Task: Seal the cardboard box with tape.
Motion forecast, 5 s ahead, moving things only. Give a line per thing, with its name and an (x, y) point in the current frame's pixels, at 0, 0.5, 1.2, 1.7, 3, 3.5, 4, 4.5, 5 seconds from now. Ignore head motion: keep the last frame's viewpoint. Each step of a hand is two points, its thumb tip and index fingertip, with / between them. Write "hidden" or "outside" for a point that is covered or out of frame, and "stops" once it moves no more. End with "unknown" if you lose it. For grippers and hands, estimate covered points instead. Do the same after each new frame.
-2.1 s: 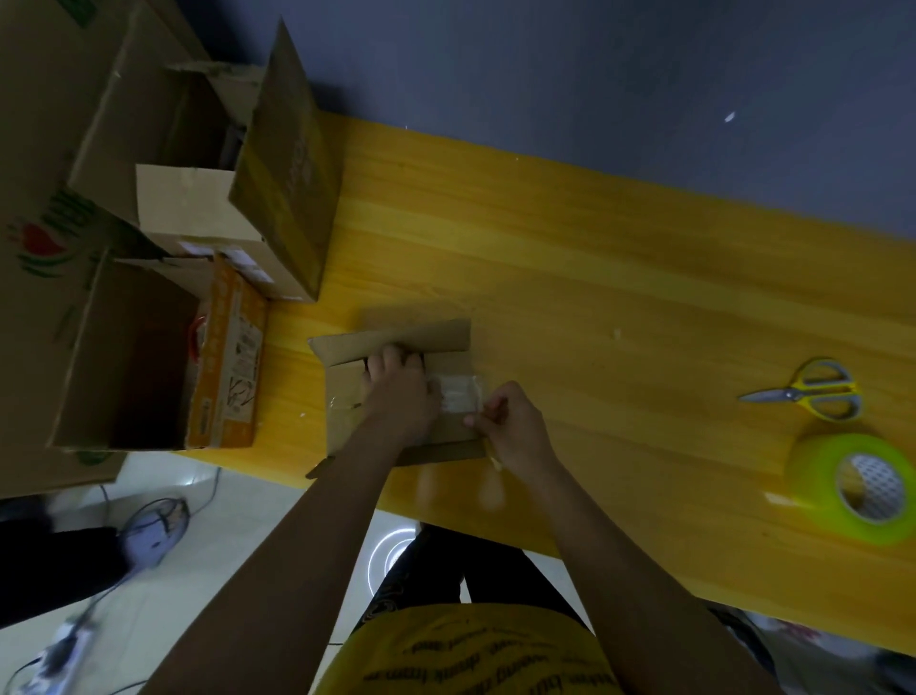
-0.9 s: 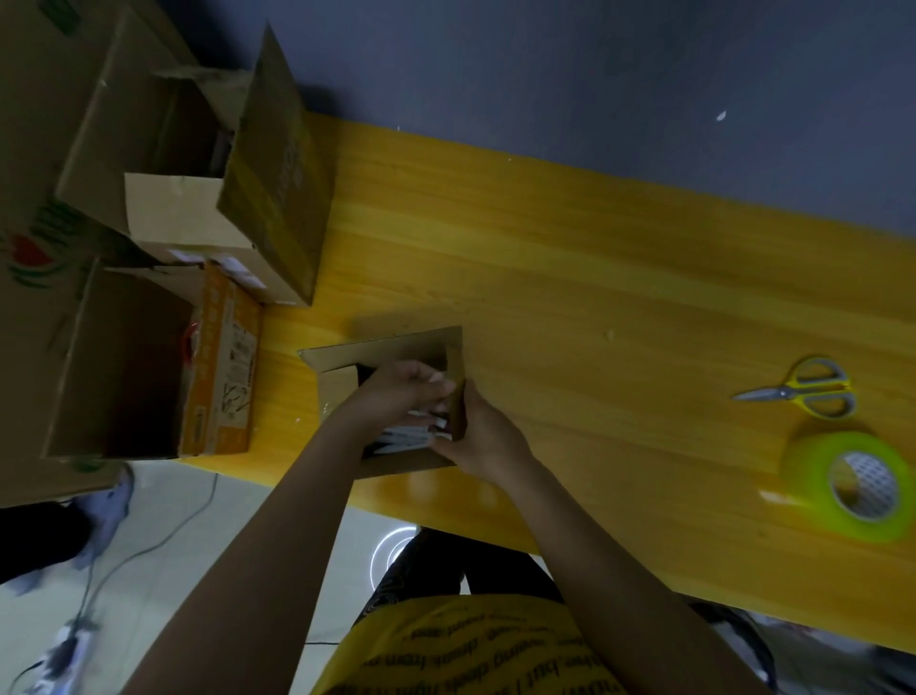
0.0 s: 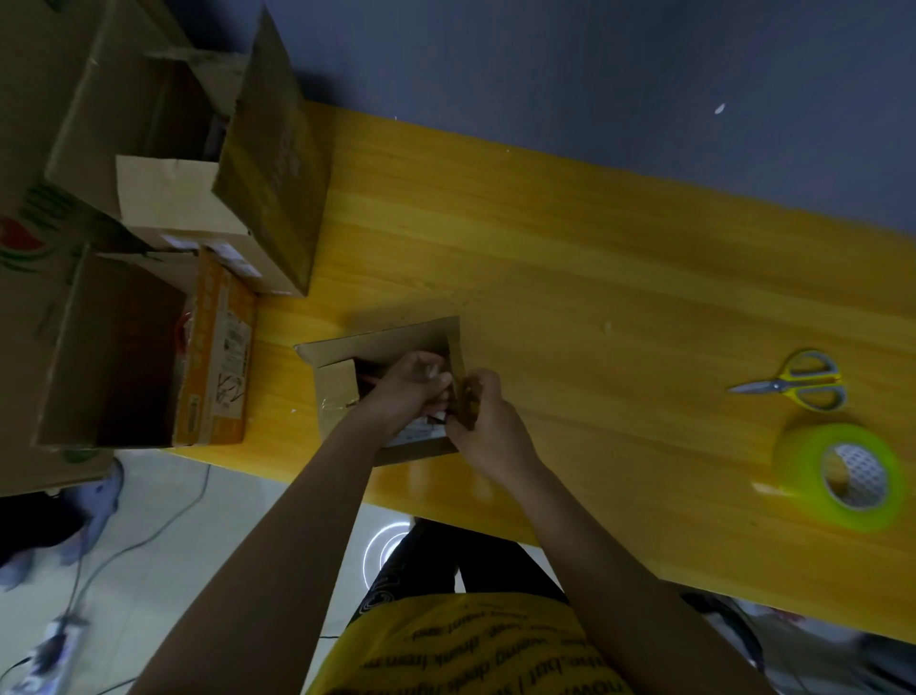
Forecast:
small brown cardboard box: (388, 393) (388, 393) (379, 400) (430, 356) (446, 350) stops
left hand: (450, 373)/(445, 362) (451, 374)/(453, 364) (442, 371)/(448, 400) (472, 405)/(460, 390) (470, 419)/(462, 391) (452, 426)/(451, 361) (462, 387)/(453, 374) (459, 373)/(430, 307) (456, 378)/(432, 311)
right hand: (444, 416)/(465, 375) (455, 413)/(472, 409) (437, 423)/(463, 415) (483, 399)/(471, 373) (477, 451)/(476, 394) (460, 422)/(455, 363) (473, 379)/(479, 354) (480, 366)/(483, 319) (497, 317)/(512, 266)

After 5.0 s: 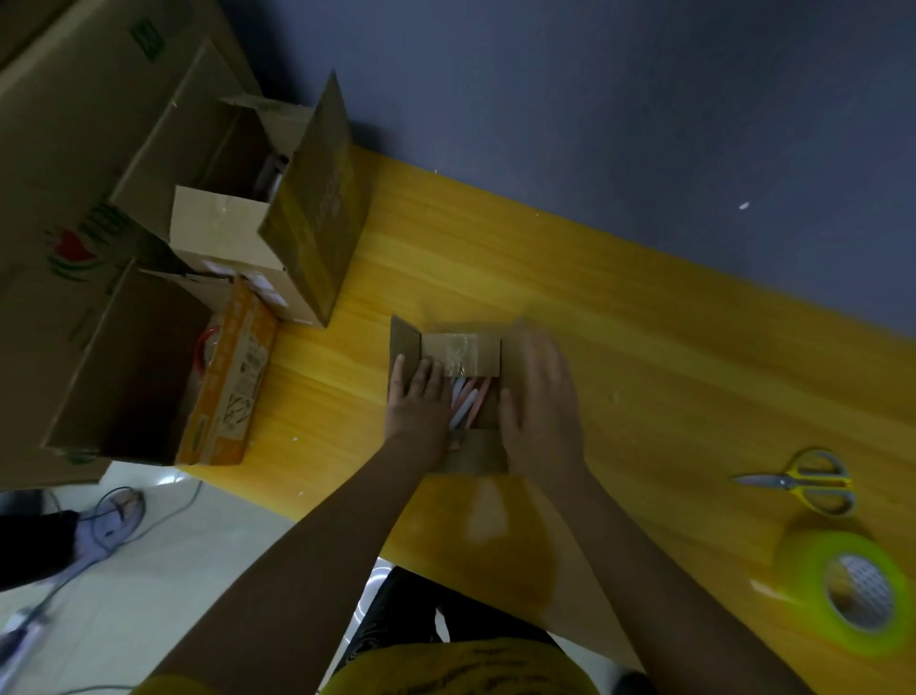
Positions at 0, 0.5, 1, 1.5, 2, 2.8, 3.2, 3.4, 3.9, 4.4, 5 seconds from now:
small brown cardboard box: (458, 398) (458, 399) (453, 396) (432, 399) (432, 394) (421, 393) stops
yellow-green roll of packing tape: (846, 590) (846, 590) (846, 590) (846, 590) (846, 590) (846, 590) (843, 587) (834, 583) (861, 598) (915, 612) (857, 543)
left hand: (459, 430)/(445, 360) (445, 412)/(435, 347) (438, 407)/(430, 366) (408, 407)/(405, 355) (425, 413)/(439, 367) (743, 535)/(740, 508) (778, 579)/(769, 525) (796, 592)/(804, 545) (835, 609)/(815, 580) (903, 567)/(907, 564) (802, 451)/(815, 458)
right hand: (507, 379)/(528, 331) (472, 436)/(475, 388) (457, 429)/(461, 384) (416, 427)/(441, 387) (416, 417)/(430, 378) (809, 594)/(810, 562) (829, 628)/(833, 589) (805, 614)/(809, 579) (842, 627)/(851, 591) outside (883, 512)/(859, 460)

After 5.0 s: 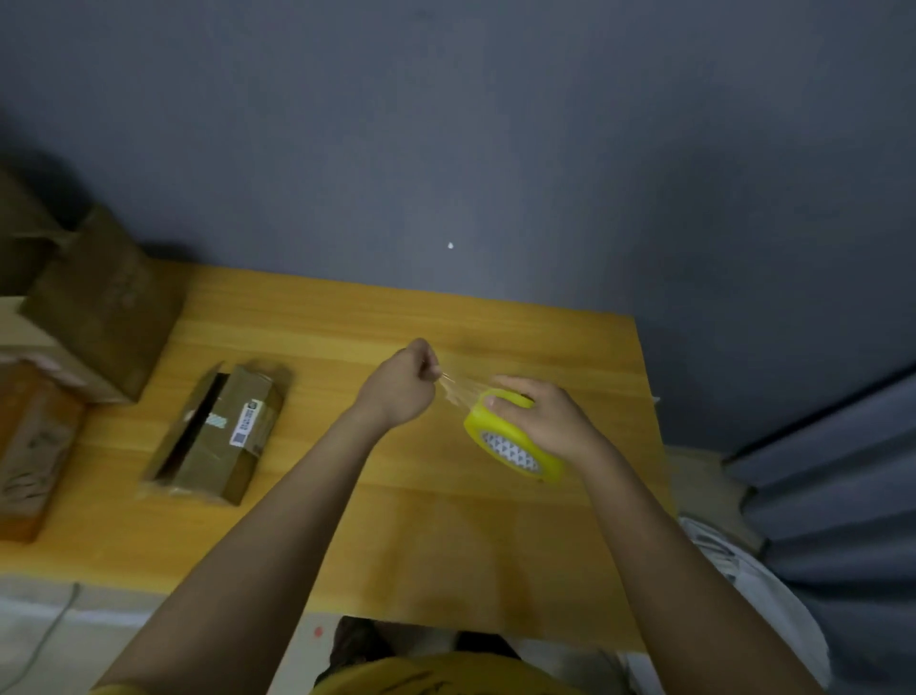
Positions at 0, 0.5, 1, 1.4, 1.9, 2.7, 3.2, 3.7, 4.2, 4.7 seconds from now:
small brown cardboard box: (222, 430) (222, 430) (222, 430) (223, 428) (212, 439) (199, 434) (190, 430) (146, 418) (156, 422) (146, 418)
yellow-green roll of packing tape: (515, 436) (396, 416) (322, 373) (320, 362) (257, 404) (224, 411) (202, 410) (210, 409) (191, 404) (183, 406)
left hand: (429, 370)/(431, 371) (304, 360)/(303, 366) (192, 359)/(154, 329) (245, 443)/(188, 398) (181, 439)/(217, 410) (173, 433)/(149, 397) (154, 446)/(134, 415) (102, 391)/(125, 415) (124, 406)/(115, 422) (129, 424)/(119, 431)
right hand: (484, 396)/(489, 374) (360, 382)/(368, 367) (287, 343)/(295, 344) (282, 342)/(290, 344) (198, 368)/(213, 368) (162, 392)/(178, 390) (134, 393)/(154, 392) (134, 393)/(156, 393) (110, 398)/(165, 362) (81, 400)/(175, 377)

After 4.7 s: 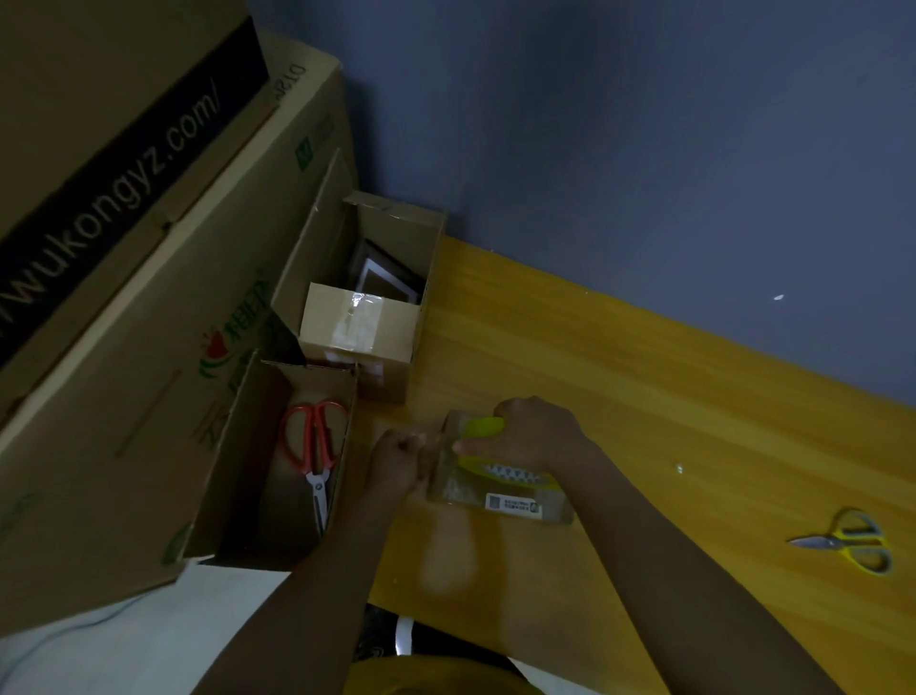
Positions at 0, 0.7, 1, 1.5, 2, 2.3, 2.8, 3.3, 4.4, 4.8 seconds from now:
small brown cardboard box: (497, 470) (489, 472) (493, 472) (498, 475) (513, 479) (519, 472) (528, 484) (551, 536) (590, 501) (591, 503)
yellow-green roll of packing tape: (512, 451) (491, 449) (488, 448) (495, 451) (506, 453) (596, 468) (646, 514) (675, 553) (692, 571) (689, 596)
left hand: (421, 438)/(417, 448) (433, 441)/(434, 454) (435, 467)/(422, 429) (485, 499)/(447, 410) (476, 494)/(457, 414) (493, 498)/(456, 409) (490, 497)/(466, 415) (510, 501)/(525, 424) (545, 498)/(554, 415) (544, 496)/(555, 413)
right hand: (450, 445)/(495, 409) (464, 399)/(482, 416) (459, 402)/(479, 417) (465, 402)/(483, 416) (478, 444)/(510, 449) (539, 454)/(583, 435) (588, 472)/(650, 496) (624, 512)/(670, 528) (645, 510)/(699, 555) (670, 538)/(687, 579)

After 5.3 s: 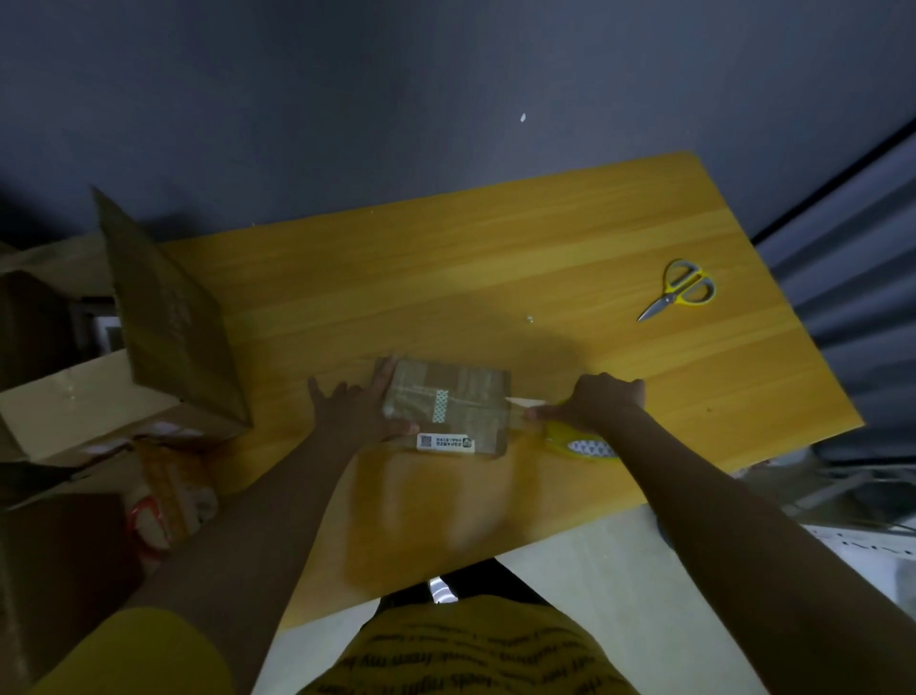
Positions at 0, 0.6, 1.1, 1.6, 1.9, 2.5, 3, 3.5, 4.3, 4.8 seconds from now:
yellow-green roll of packing tape: (587, 433) (591, 423) (596, 419) (588, 424) (596, 421) (601, 419) (590, 417) (589, 418) (584, 415) (580, 419)
left hand: (420, 425)/(390, 349) (422, 423)/(394, 350) (424, 430)/(439, 387) (469, 396)/(442, 351) (466, 393)/(450, 352) (474, 396)/(442, 361) (485, 405)/(485, 365) (496, 388)/(491, 362) (419, 402)/(391, 360) (451, 411)/(444, 346)
right hand: (525, 409)/(582, 402) (519, 407)/(562, 397) (523, 404)/(566, 401) (519, 403)/(554, 400) (522, 402)/(567, 402) (527, 398)/(571, 404) (516, 395)/(543, 399) (515, 397)/(542, 387) (508, 398)/(546, 387) (543, 378)/(568, 389)

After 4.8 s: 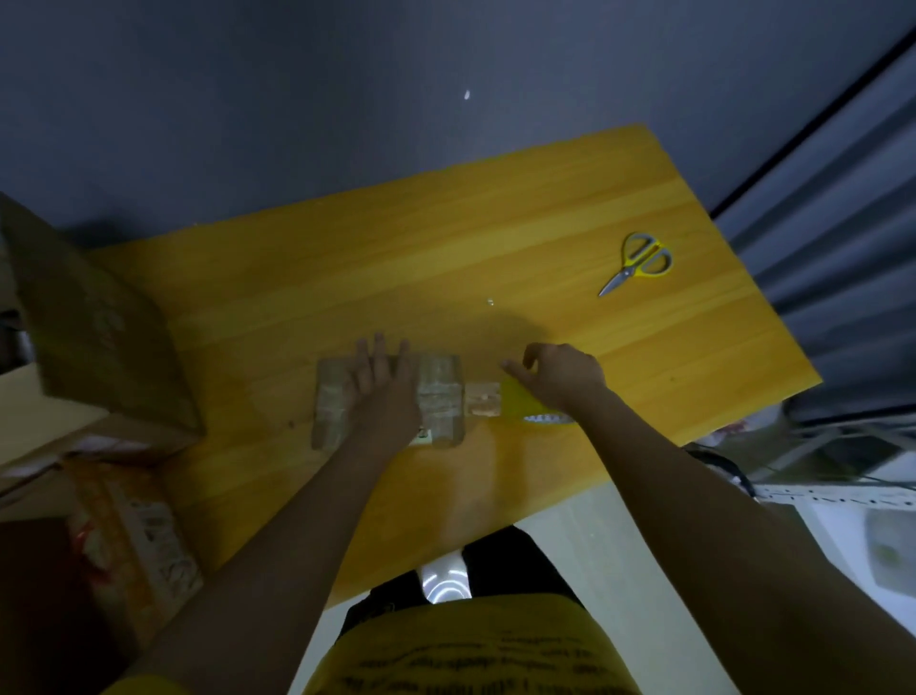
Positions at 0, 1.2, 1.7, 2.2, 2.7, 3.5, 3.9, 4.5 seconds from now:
small brown cardboard box: (389, 401) (414, 392) stops
yellow-green roll of packing tape: (541, 398) (545, 394) (528, 393) (563, 403) (561, 402) (571, 421) (566, 437) (631, 273)
yellow-handled scissors: (635, 264) (604, 277) (533, 307) (552, 310) (526, 337) (545, 350) (529, 361) (557, 355)
left hand: (412, 401)/(399, 335) (531, 292)/(524, 293) (490, 374)/(475, 410) (569, 387)/(554, 394) (574, 391)/(563, 392) (577, 407)/(568, 407) (565, 419)/(551, 416) (647, 273)/(622, 271)
right hand: (502, 360)/(529, 369) (609, 277)/(609, 268) (537, 329)/(545, 304) (552, 331)/(561, 305) (534, 352)/(531, 336) (546, 373)/(540, 345) (533, 365)/(511, 347) (632, 255)/(624, 262)

